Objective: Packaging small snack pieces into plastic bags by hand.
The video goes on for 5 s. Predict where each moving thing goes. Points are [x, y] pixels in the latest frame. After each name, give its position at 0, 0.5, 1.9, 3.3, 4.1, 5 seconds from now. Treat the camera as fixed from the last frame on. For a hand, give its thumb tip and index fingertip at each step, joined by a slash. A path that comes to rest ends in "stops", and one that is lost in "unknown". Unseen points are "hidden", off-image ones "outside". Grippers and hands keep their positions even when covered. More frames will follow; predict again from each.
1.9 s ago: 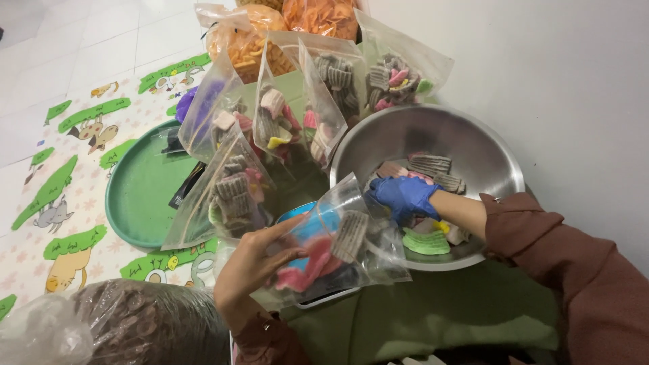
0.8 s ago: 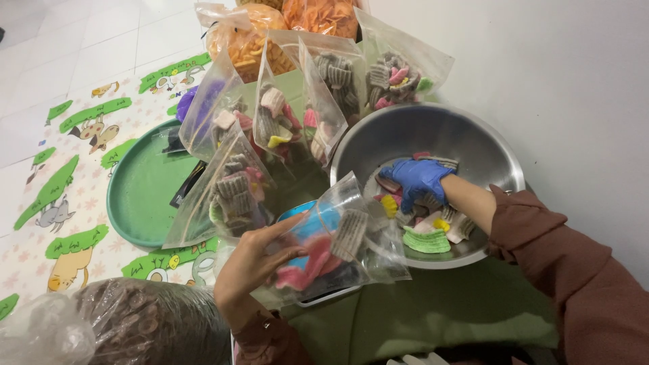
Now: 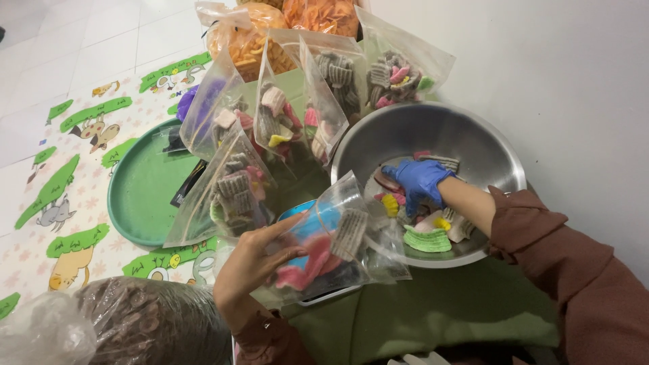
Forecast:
clear zip bag with snack pieces: [330, 244] [330, 244] [331, 245] [332, 244] [331, 238] [344, 250]
left hand: [308, 257]/[306, 216] [310, 258]/[307, 219] [310, 259]/[308, 219] [311, 257]/[308, 217] [304, 249]/[308, 210] [341, 265]/[338, 201]
right hand: [410, 224]/[384, 169] [413, 217]/[383, 171] [416, 209]/[382, 170] [416, 203]/[380, 171] [381, 183]/[379, 149] [351, 271]/[331, 249]

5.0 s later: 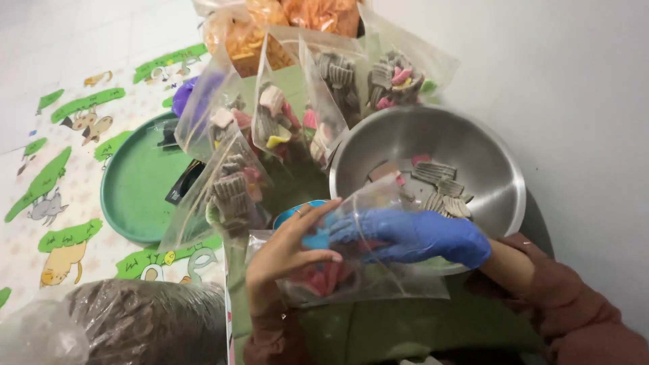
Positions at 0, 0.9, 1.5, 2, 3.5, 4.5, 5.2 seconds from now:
handful of green, pink and grey ridged crackers: [441, 243] [441, 243] [441, 243] [441, 243] hidden hidden [421, 203]
left hand: [341, 264]/[339, 199] [345, 247]/[345, 194] [318, 233]/[318, 197] [322, 236]/[325, 199] [322, 242]/[323, 204] stops
right hand: [351, 271]/[331, 248] [361, 254]/[349, 250] [412, 222]/[385, 189] [431, 219]/[390, 186] [424, 205]/[404, 185] [429, 211]/[412, 195] [415, 207]/[410, 191]

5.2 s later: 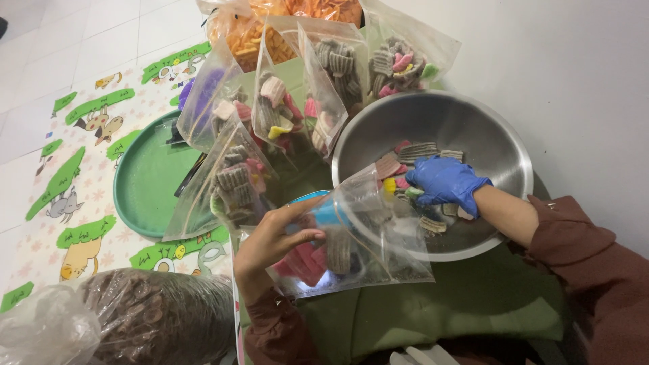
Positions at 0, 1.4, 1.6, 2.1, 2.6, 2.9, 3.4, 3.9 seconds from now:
handful of green, pink and grey ridged crackers: [414, 190] [411, 189] [409, 187] [437, 131] [465, 168] [446, 169] [492, 184] [453, 217]
left hand: [326, 238]/[325, 199] [322, 237]/[321, 199] [322, 237]/[321, 198] [318, 233]/[320, 194] stops
right hand: [420, 200]/[414, 185] [418, 199]/[411, 179] [413, 196]/[406, 176] [436, 130]/[443, 129] [463, 172]/[470, 142] [456, 184]/[468, 150] [451, 208]/[453, 168] [420, 231]/[401, 198]

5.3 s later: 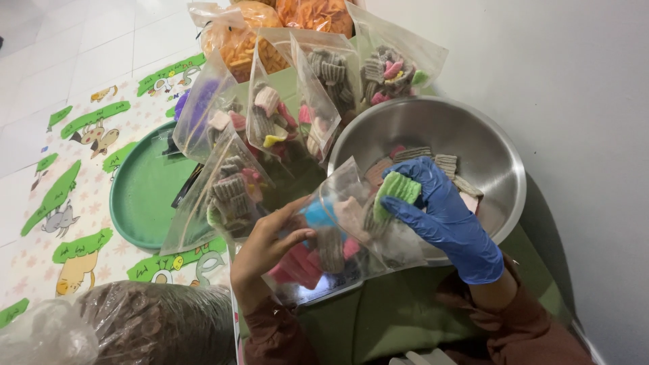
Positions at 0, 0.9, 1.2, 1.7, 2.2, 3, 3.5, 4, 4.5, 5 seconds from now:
handful of green, pink and grey ridged crackers: [390, 198] [370, 215] [360, 230] [357, 226] [354, 225] [350, 229] [348, 225] [347, 229] [350, 225] [350, 237]
left hand: [314, 236]/[311, 198] [319, 237]/[316, 200] [326, 240]/[325, 202] stops
right hand: [383, 202]/[388, 174] [374, 214]/[361, 194] [372, 226]/[355, 210] [370, 228]/[363, 210] [371, 235]/[363, 230] [371, 237]/[356, 231] [370, 237]/[351, 228] [369, 241]/[356, 231] [378, 237]/[377, 239] [381, 226]/[368, 238]

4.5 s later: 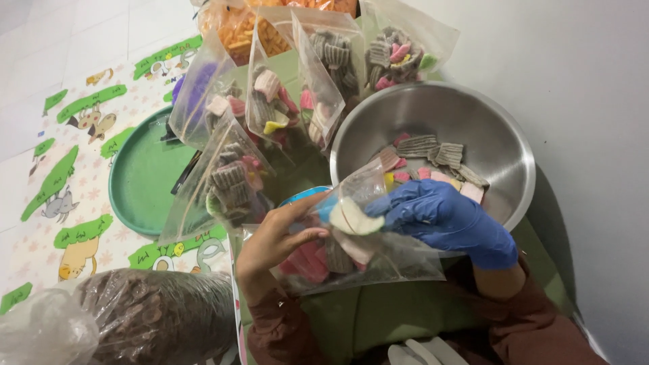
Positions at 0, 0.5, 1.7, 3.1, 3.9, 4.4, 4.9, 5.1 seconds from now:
handful of green, pink and grey ridged crackers: [354, 217] [353, 229] [351, 235] hidden hidden hidden hidden hidden
left hand: [331, 234]/[331, 191] [330, 235]/[330, 195] [335, 234]/[335, 191] [333, 230]/[334, 194] [323, 224]/[320, 187] [329, 226]/[325, 185] [325, 235]/[333, 218] [321, 233]/[327, 231]
right hand: [383, 230]/[382, 232] [386, 218]/[372, 230] [377, 235]/[364, 219] [389, 243]/[363, 234] [402, 229]/[381, 222] [377, 228]/[365, 228] [381, 232]/[361, 230] [388, 224]/[366, 228]

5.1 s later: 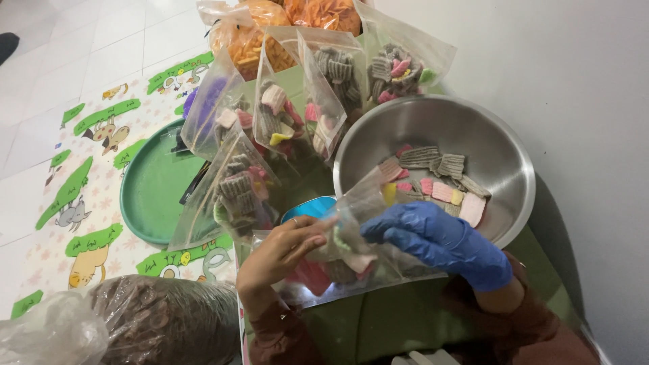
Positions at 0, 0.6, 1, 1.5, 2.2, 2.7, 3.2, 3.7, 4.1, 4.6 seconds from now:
clear zip bag with snack pieces: [343, 248] [332, 228] [332, 228] [332, 229] [336, 235] [334, 235] [336, 235] [335, 233] [336, 234] [318, 236]
left hand: [322, 241]/[328, 238] [305, 228]/[311, 232] [299, 224]/[309, 227] [300, 224]/[310, 227] [298, 228]/[312, 218] [299, 229]/[312, 219] [299, 230]/[313, 220] [298, 228]/[312, 217] [299, 230]/[313, 218] [278, 237]/[294, 219]
right hand: [386, 231]/[365, 235] [400, 238]/[385, 229] [389, 253]/[377, 227] [390, 259]/[377, 241] [393, 290]/[372, 255] [396, 281]/[377, 258] [394, 278]/[381, 263] [390, 279]/[375, 257] [390, 279]/[372, 252] [428, 244]/[407, 217]

